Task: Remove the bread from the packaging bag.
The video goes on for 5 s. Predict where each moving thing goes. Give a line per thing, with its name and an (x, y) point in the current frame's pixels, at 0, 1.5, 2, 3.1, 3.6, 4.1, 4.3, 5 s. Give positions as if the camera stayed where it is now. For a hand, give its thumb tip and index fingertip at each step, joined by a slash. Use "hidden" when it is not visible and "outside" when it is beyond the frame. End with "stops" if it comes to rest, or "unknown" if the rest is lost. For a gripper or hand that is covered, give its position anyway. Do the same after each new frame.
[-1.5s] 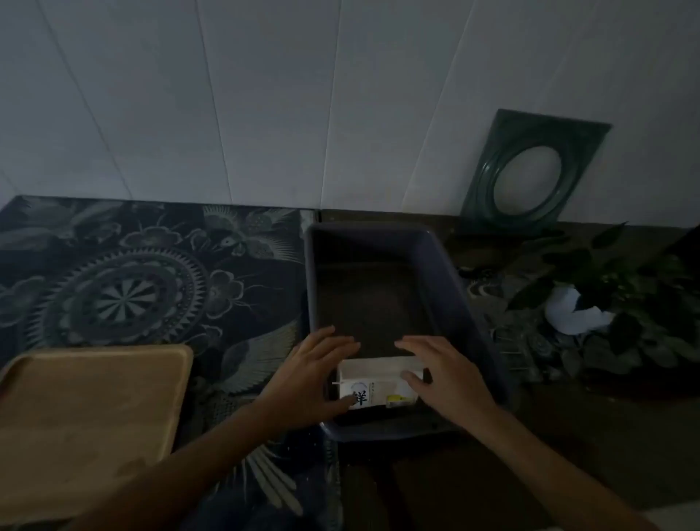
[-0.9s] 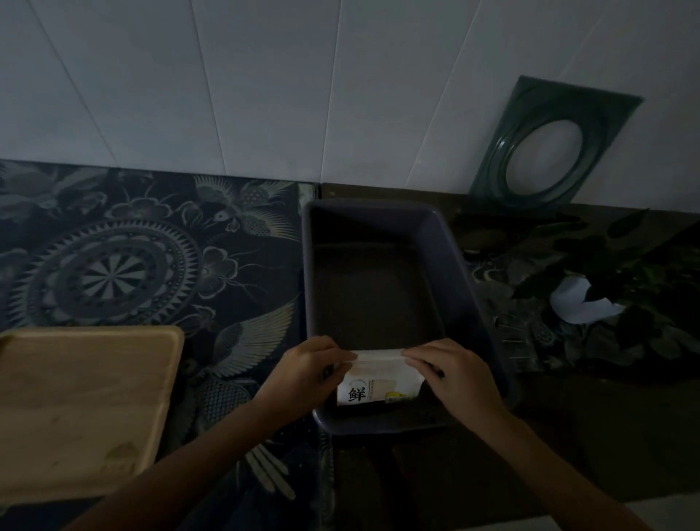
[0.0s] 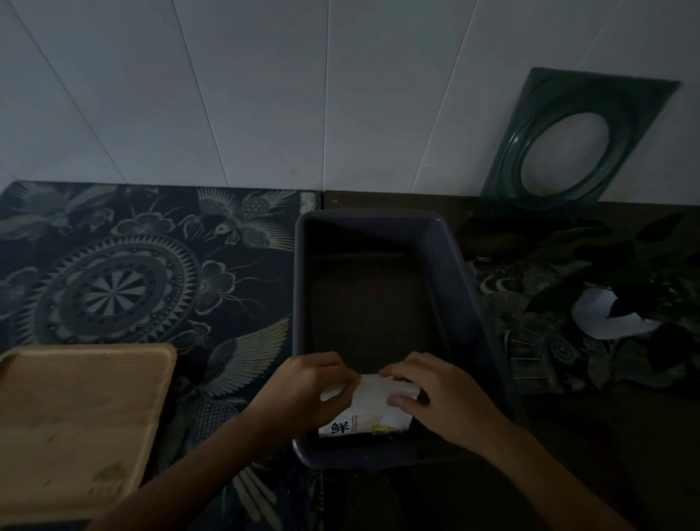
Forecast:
white paper bread bag: (367, 406) (360, 385) (359, 391) (363, 390) (363, 399) (364, 396) (364, 391) (349, 394)
stack of bread slices: hidden (363, 415) (363, 415) (363, 415) hidden hidden hidden (362, 395)
left hand: (355, 387)/(360, 383) (352, 344)/(358, 338) (344, 329)/(354, 326) (352, 341)/(362, 338) (349, 344)/(359, 339) (347, 338)/(357, 334) stops
right hand: (387, 400)/(377, 372) (371, 416)/(368, 407) (383, 475)/(381, 464) (358, 403)/(358, 379) (355, 420)/(347, 358) (349, 393)/(348, 369) (341, 386)/(342, 365) (371, 395)/(363, 340)

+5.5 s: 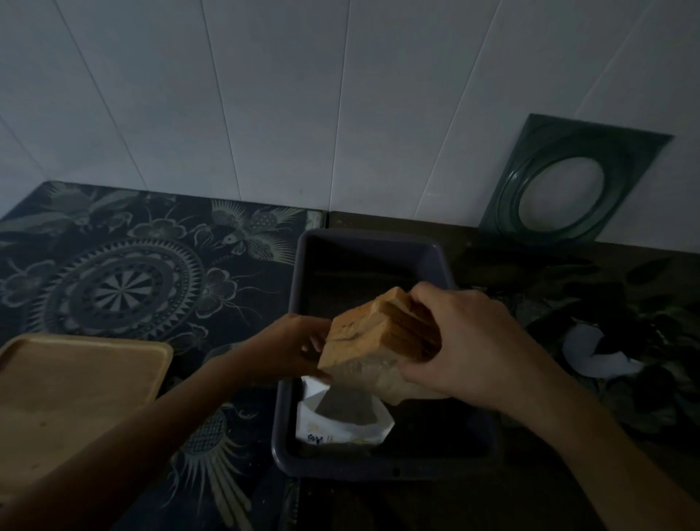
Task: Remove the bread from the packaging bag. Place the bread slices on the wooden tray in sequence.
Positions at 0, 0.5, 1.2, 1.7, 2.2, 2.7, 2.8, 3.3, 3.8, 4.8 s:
stack of bread slices: (377, 345) (398, 284) (252, 302) (62, 341) (17, 409) (50, 439) (51, 445) (53, 448) (54, 454) (54, 454)
bread slice: hidden hidden hidden hidden hidden hidden hidden (48, 441) (49, 442) outside
left hand: (334, 371)/(346, 343) (344, 349)/(361, 297) (227, 337)/(249, 297) (26, 367)/(85, 326) outside/(23, 402) (20, 448)/(39, 440) (19, 454)/(40, 444) (25, 444)/(42, 433) (19, 445)/(32, 430) outside
right hand: (384, 360)/(396, 313) (408, 293)/(414, 242) (288, 295)/(298, 265) (115, 334)/(139, 311) (25, 406)/(79, 394) (60, 433)/(87, 422) (60, 436)/(85, 425) (60, 432)/(89, 428) (76, 438)/(95, 432) outside

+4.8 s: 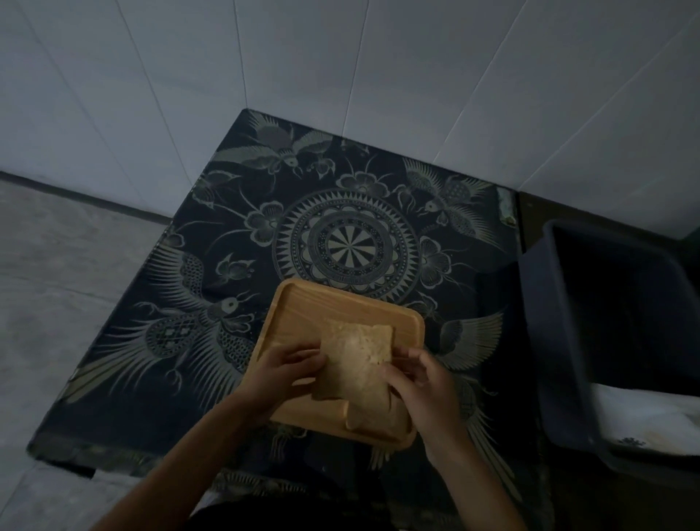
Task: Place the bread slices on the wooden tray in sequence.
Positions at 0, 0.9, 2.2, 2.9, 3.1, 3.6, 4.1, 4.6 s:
bread slice: (354, 363) (286, 375) stops
bread slice: hidden hidden (381, 392) (383, 396) (384, 397) (391, 387) (400, 333) (400, 327)
left hand: (321, 361)/(327, 349) (261, 368)/(263, 363) (341, 363)/(338, 344) (354, 402)/(363, 383) (360, 400)/(368, 381) (374, 387)/(380, 372) (382, 334)/(380, 320) (382, 345)/(376, 315)
right hand: (380, 366)/(388, 352) (306, 372)/(315, 370) (392, 371)/(398, 359) (399, 397)/(407, 391) (396, 398)/(405, 390) (402, 394)/(406, 388) (406, 363)/(390, 372) (414, 340)/(413, 326)

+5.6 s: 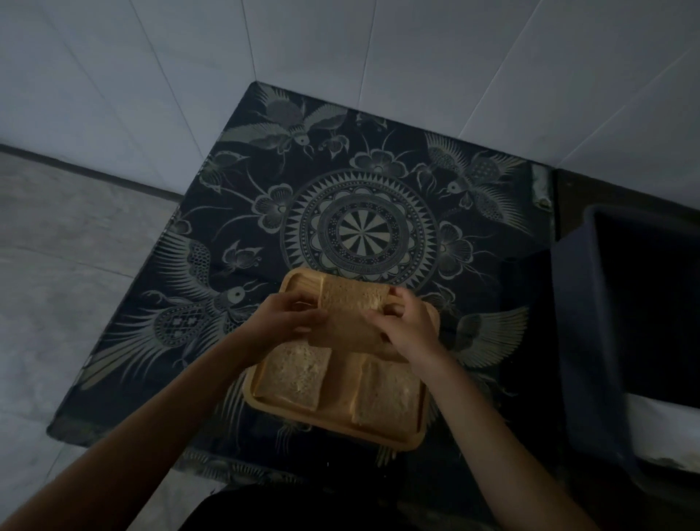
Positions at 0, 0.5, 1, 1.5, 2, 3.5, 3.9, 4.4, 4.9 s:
bread slice: (351, 312) (318, 305) (313, 307) stops
left hand: (326, 315)/(327, 310) (294, 301)/(298, 298) (289, 300)/(292, 304) (286, 303)/(290, 300) (283, 304)/(287, 301) (371, 378)/(367, 370) (366, 393)/(362, 380) (361, 394)/(361, 382) (365, 383)/(367, 376)
right hand: (364, 305)/(385, 280) (338, 298)/(353, 282) (338, 301)/(349, 291) (336, 306)/(346, 294) (334, 308)/(347, 294) (417, 398)/(420, 388) (408, 406)/(415, 393) (408, 407)/(415, 394) (407, 399)/(410, 393)

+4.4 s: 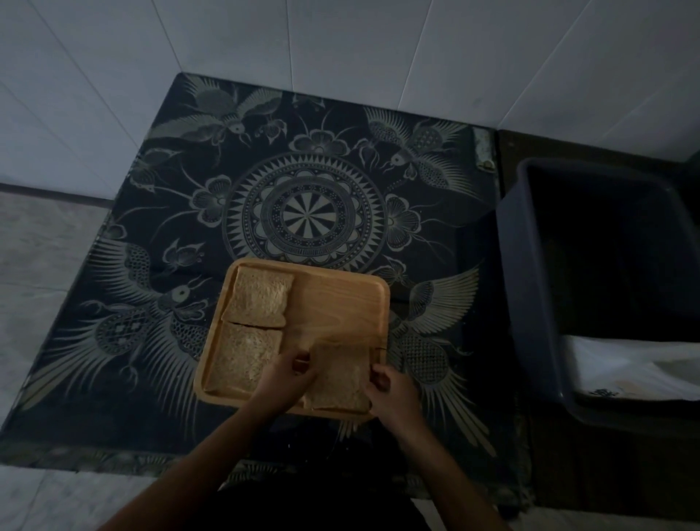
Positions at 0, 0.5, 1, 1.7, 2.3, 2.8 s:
bread slice: (339, 377) (339, 369) (349, 325) (351, 308) stops
left hand: (313, 373)/(314, 361) (315, 362)/(316, 355) (320, 318)/(322, 309) (330, 301)/(329, 294) (324, 304)/(324, 300) (325, 307)/(324, 303)
right hand: (361, 379)/(370, 366) (358, 371)/(363, 365) (372, 333)/(375, 326) (372, 317)/(376, 309) (375, 324)/(379, 312) (377, 324)/(377, 312)

